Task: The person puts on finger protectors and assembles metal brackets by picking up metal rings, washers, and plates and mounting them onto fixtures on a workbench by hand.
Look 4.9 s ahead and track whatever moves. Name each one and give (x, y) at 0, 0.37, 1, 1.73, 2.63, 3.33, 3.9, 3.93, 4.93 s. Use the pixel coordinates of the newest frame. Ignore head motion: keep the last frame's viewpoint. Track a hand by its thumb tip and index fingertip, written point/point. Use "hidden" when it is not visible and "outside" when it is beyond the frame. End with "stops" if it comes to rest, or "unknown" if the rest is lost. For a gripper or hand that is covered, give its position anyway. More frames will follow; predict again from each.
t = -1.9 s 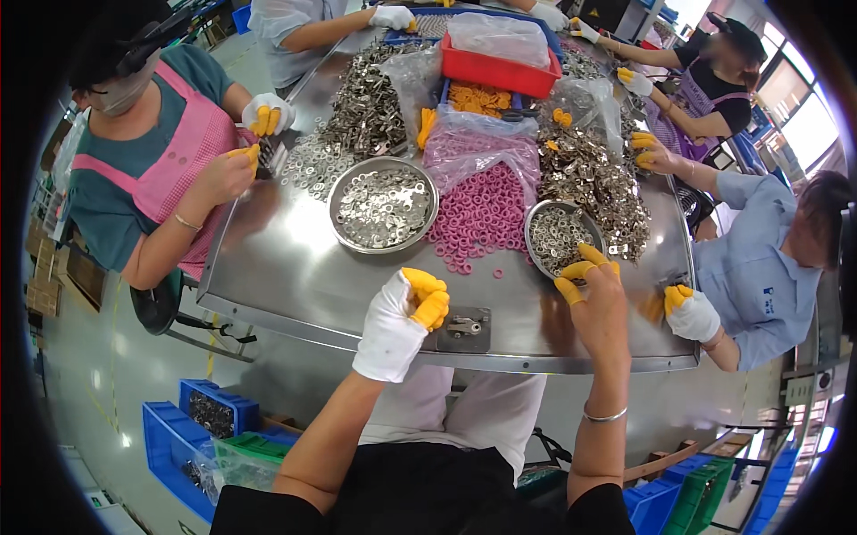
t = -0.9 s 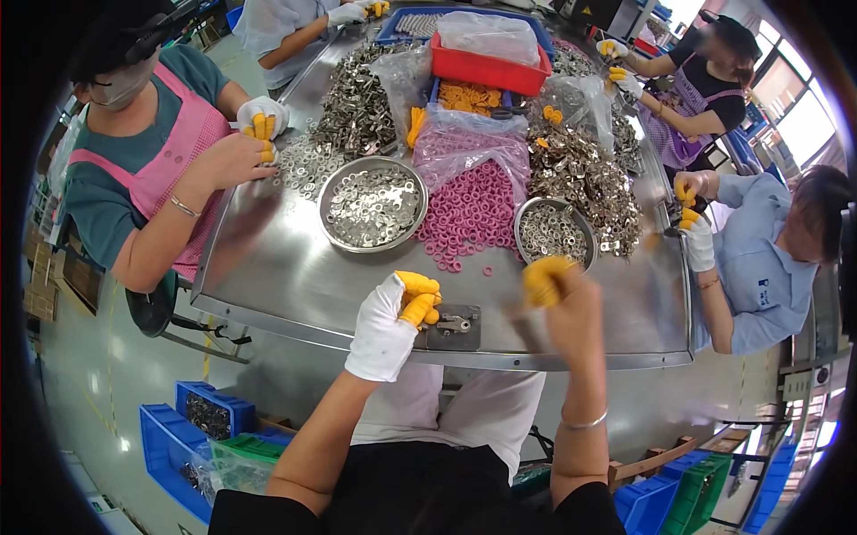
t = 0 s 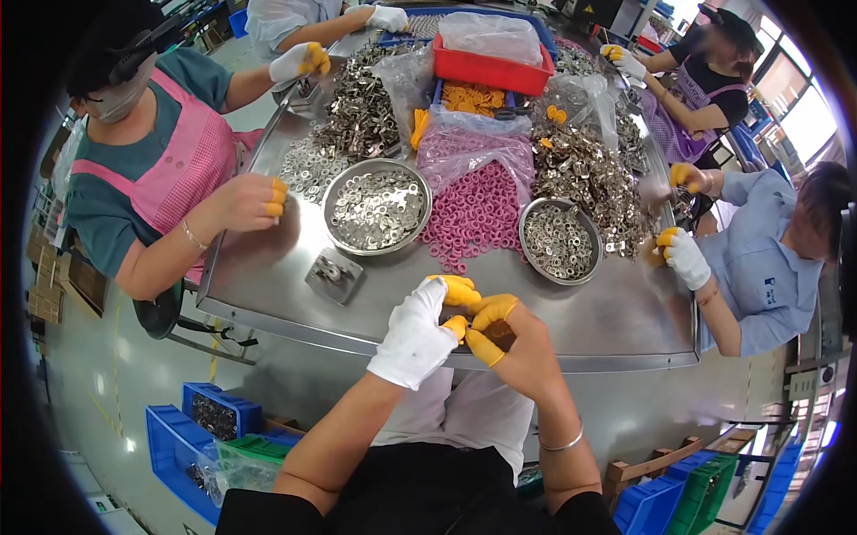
square gray metal fixture with bracket: (466, 329) (464, 334) (466, 337) (645, 296) (645, 296) hidden hidden hidden hidden
square gray metal fixture with bracket: (333, 277) (333, 277) (409, 308) (435, 321) (441, 322) (438, 326) (438, 329) (441, 329) (470, 331)
left hand: (454, 329)/(470, 309) (455, 332)/(467, 300) (361, 276)/(356, 262) (387, 270)/(393, 253) (415, 304)/(417, 291) (409, 309)/(417, 296) (427, 318)/(436, 309) (429, 318)/(438, 309) (354, 281)/(346, 257)
right hand: (479, 337)/(480, 325) (473, 341)/(473, 324) (461, 336)/(459, 314) (557, 284)/(559, 273) (473, 284)/(469, 267) (466, 284)/(469, 277) (466, 313)/(466, 308) (470, 309)/(470, 303) (466, 325)/(469, 303)

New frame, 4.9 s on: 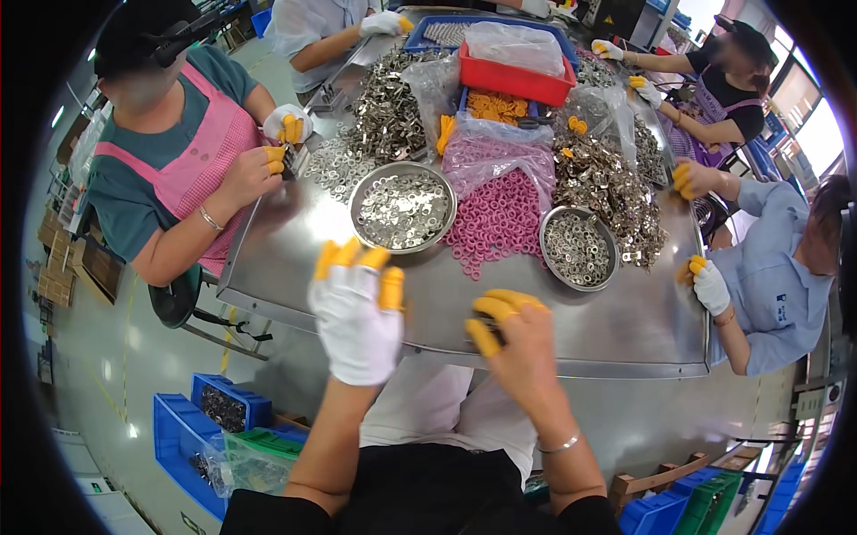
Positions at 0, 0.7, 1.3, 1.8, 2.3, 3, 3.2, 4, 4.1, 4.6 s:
square gray metal fixture with bracket: (489, 332) (690, 296) (690, 296) hidden hidden hidden hidden hidden hidden hidden
square gray metal fixture with bracket: (345, 285) (345, 285) (453, 316) (452, 320) (452, 320) (457, 324) (451, 318) (596, 319) (656, 310) (656, 310)
left hand: (375, 279)/(368, 255) (398, 205)/(397, 197) (433, 288)/(436, 279) (419, 306)/(417, 292) (420, 308)/(420, 291) (443, 310)/(452, 289) (431, 309)/(444, 282) (379, 249)/(375, 238) (374, 219)/(370, 211) (380, 208)/(386, 197)
right hand: (484, 326)/(488, 304) (574, 290)/(579, 276) (469, 320)/(467, 307) (501, 295)/(505, 279) (508, 303)/(512, 295) (467, 323)/(467, 312) (463, 326)/(463, 312) (596, 312)/(602, 294) (602, 300)/(607, 281) (571, 286)/(572, 279)

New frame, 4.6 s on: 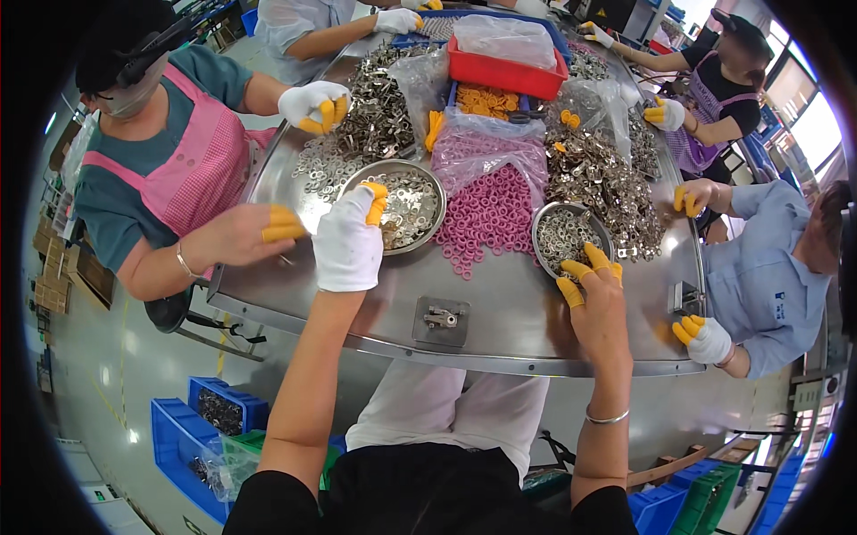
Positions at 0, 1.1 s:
square gray metal fixture with bracket: (441, 321) (457, 333)
left hand: (372, 208)/(378, 197) (448, 320)/(452, 304)
right hand: (566, 284)/(567, 277) (486, 326)/(478, 312)

